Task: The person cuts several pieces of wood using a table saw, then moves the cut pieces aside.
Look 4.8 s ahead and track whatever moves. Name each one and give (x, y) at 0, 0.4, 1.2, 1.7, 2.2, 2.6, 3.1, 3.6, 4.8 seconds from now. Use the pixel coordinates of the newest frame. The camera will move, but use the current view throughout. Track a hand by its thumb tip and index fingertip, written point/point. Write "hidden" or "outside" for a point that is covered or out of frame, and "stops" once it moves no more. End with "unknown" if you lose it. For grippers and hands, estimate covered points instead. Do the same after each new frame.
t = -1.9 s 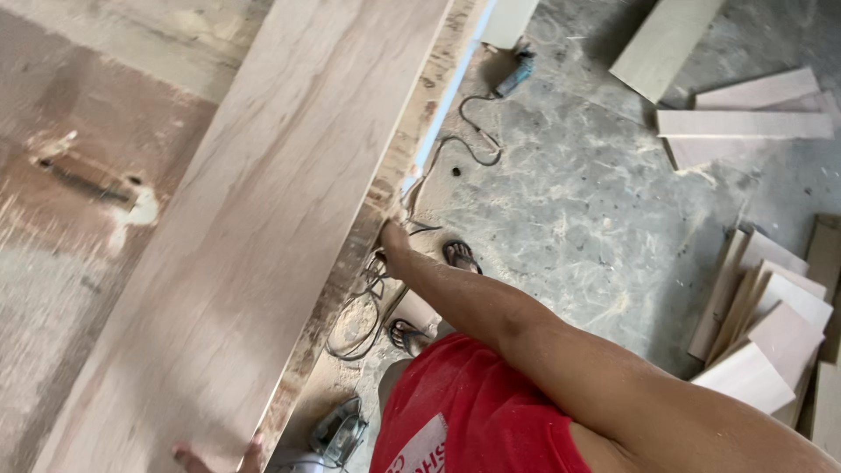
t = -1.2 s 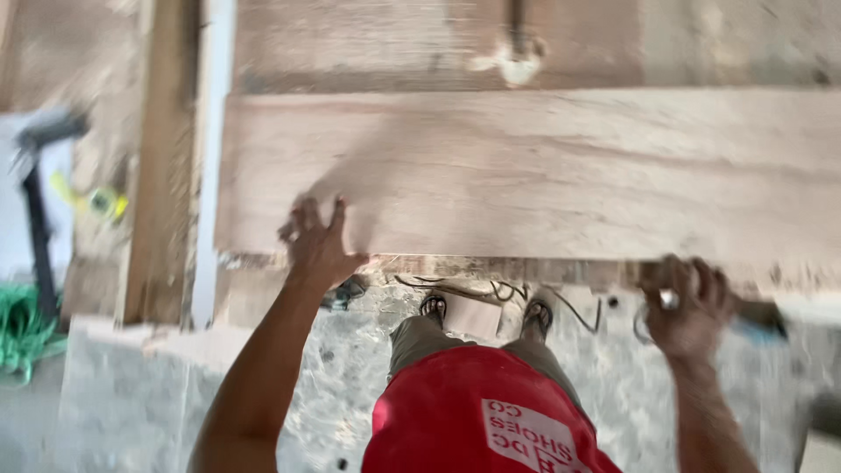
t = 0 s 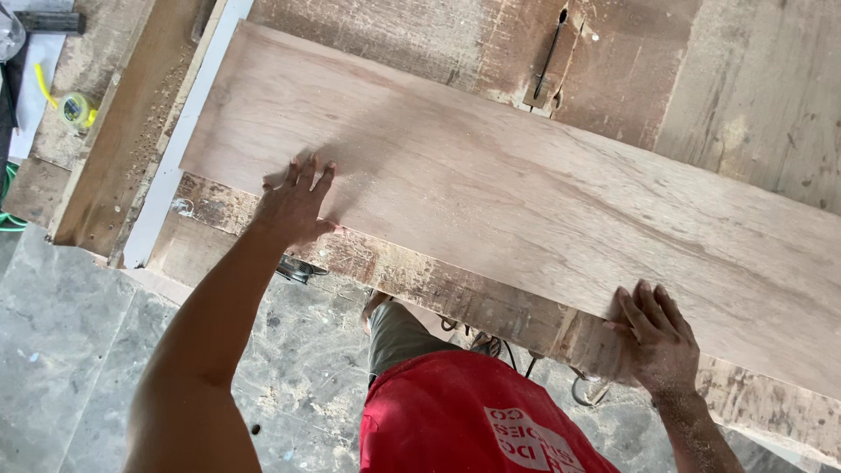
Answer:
long plywood board: (539, 210) (542, 206) (561, 193) (582, 172) (575, 160) (579, 137) (592, 113) (592, 74) (597, 15)
left hand: (340, 226)/(331, 164) (366, 234)/(358, 164) (377, 213)/(374, 150) (375, 195)/(381, 136) (391, 185)/(386, 118) (391, 163)/(393, 105) (398, 140)/(402, 83) (410, 107)/(415, 50) (439, 57)/outside
right hand: (611, 327)/(622, 293) (611, 323)/(625, 288) (621, 304)/(633, 270) (625, 281)/(635, 249) (628, 272)/(643, 239) (635, 249)/(649, 216) (645, 223)/(657, 190) (660, 190)/(669, 157) (679, 137)/(688, 106)

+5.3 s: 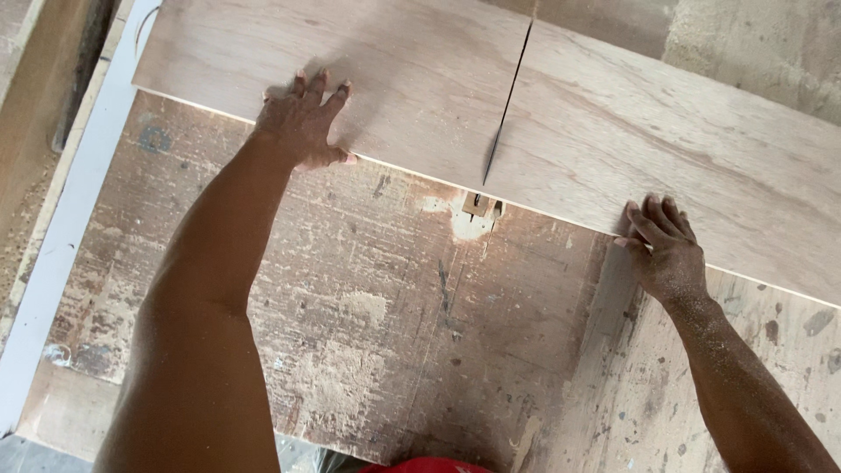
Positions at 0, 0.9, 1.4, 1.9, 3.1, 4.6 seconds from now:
long plywood board: (539, 112) (716, 177) (714, 265) (816, 469) outside (458, 457)
short cut plywood panel: hidden (345, 25) outside stops
left hand: (355, 161)/(347, 83) (367, 109)/(364, 36) (252, 105)/(257, 116) outside outside outside/(218, 401)
right hand: (622, 240)/(631, 207) (697, 267)/(707, 237) (716, 266)/(752, 283) outside outside outside

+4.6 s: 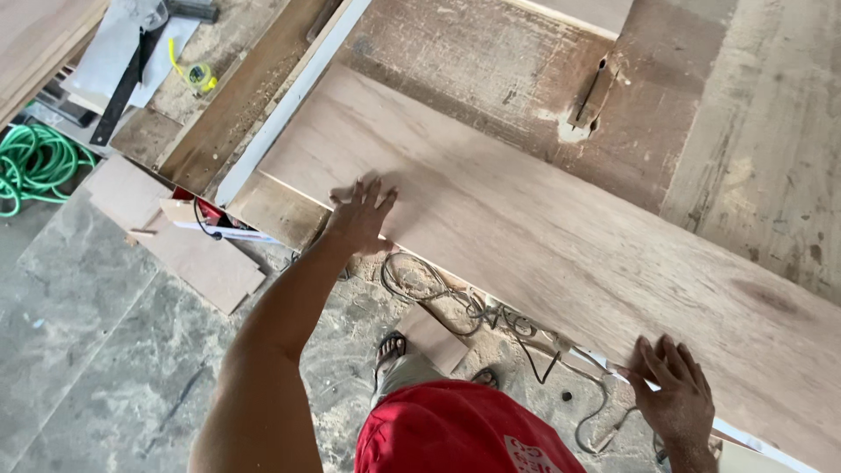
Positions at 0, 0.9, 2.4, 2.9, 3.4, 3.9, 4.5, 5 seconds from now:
long plywood board: (565, 250) (596, 225) (644, 149) (634, 116) (630, 89) (636, 70) (678, 75) (784, 100)
left hand: (397, 246)/(395, 188) (401, 210)/(408, 161) (444, 132)/(453, 87) (456, 109)/(464, 64) (465, 91)/(474, 48) (475, 76)/(483, 31) (487, 65)/(495, 22) (490, 53)/(497, 12)
right hand: (625, 372)/(641, 342) (631, 327)/(644, 294) (656, 237)/(670, 207) (666, 215)/(679, 184) (676, 196)/(687, 166) (684, 177)/(695, 149) (691, 162)/(699, 135) (697, 152)/(701, 127)

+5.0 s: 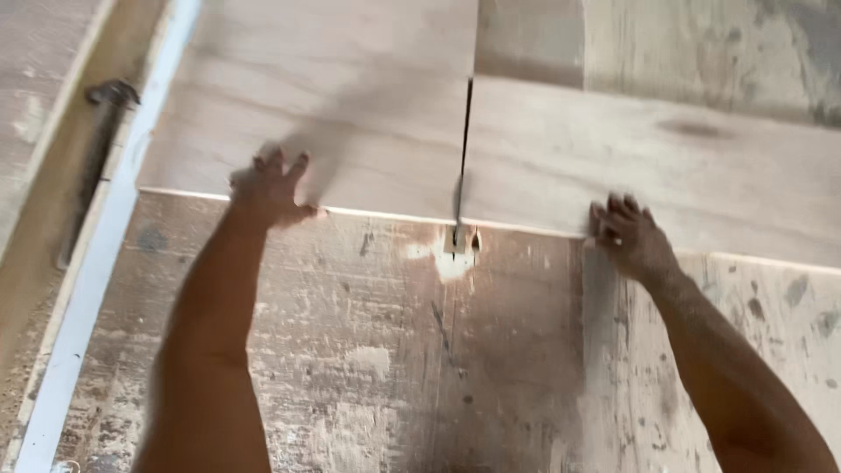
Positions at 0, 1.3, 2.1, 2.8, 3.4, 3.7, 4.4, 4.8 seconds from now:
long plywood board: (664, 168) (649, 328) outside outside outside outside (424, 449) outside
short cut plywood panel: (313, 138) (319, 71) (319, 71) (319, 71) hidden hidden hidden hidden
left hand: (316, 210)/(307, 153) (258, 187)/(249, 213) outside outside outside outside outside outside
right hand: (595, 239)/(589, 207) (660, 344)/(708, 342) outside outside outside outside (757, 469)/(803, 394) outside

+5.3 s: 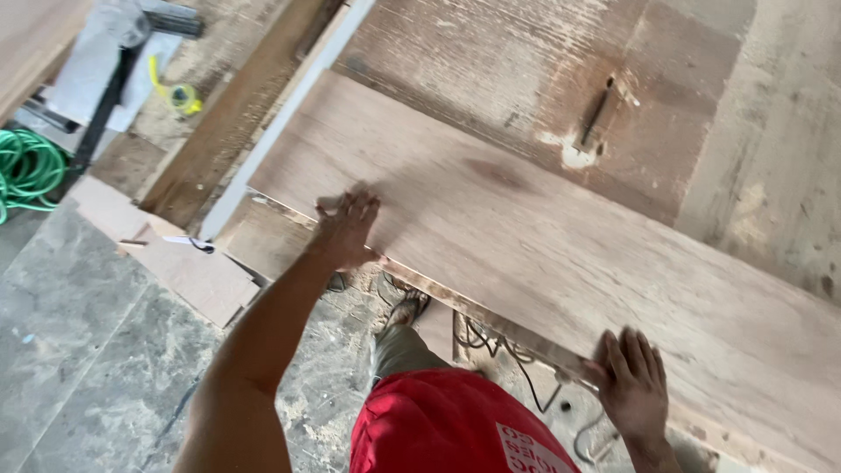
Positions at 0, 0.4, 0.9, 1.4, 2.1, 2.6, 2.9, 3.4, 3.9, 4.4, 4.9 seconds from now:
long plywood board: (559, 263) (559, 240) (576, 211) (577, 187) (601, 148) (606, 112) (613, 90) (617, 69) (762, 113) (779, 134) (744, 280)
short cut plywood panel with dark knot: hidden hidden hidden hidden hidden hidden hidden hidden (487, 24) (499, 4) outside
left hand: (385, 257)/(377, 197) (384, 241)/(386, 186) (401, 212)/(404, 161) (413, 188)/(418, 138) (437, 150)/(439, 100) (453, 118)/(455, 69) (462, 100)/(465, 51) (477, 81)/(475, 31) (484, 71)/(482, 22) (499, 45)/outside outside
right hand: (587, 367)/(607, 336) (602, 347)/(616, 313) (614, 317)/(629, 283) (618, 289)/(637, 258) (635, 247)/(654, 216) (646, 216)/(665, 185) (655, 196)/(672, 167) (665, 174)/(684, 145) (669, 168)/(686, 139) (718, 193)/(732, 171) (689, 350)/(706, 344)

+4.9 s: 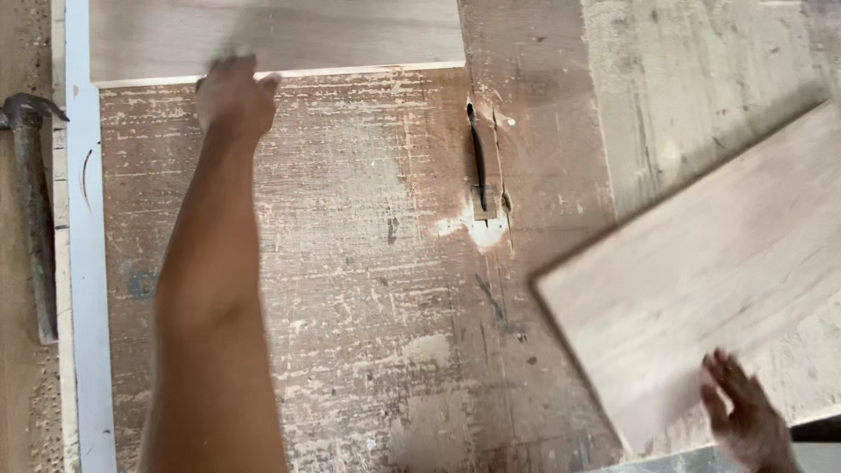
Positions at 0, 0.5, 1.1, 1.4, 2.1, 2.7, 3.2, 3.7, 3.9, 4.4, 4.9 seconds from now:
long plywood board: (710, 269) (730, 373) outside outside outside (359, 408) (353, 323) (339, 257) (336, 230) (322, 171) (329, 155)
left hand: (279, 79)/(256, 63) (363, 466)/(369, 457) outside outside outside outside/(249, 462) (273, 436)/(237, 371) (267, 363)/(232, 298) (265, 331)/(230, 267) (261, 268)/(225, 203) (260, 259)/(223, 194)
right hand: (704, 384)/(707, 353) outside outside outside outside outside (386, 422)/(371, 391) (374, 355)/(363, 323) (369, 326)/(361, 292) (348, 282)/(340, 251) (317, 309)/(311, 274)

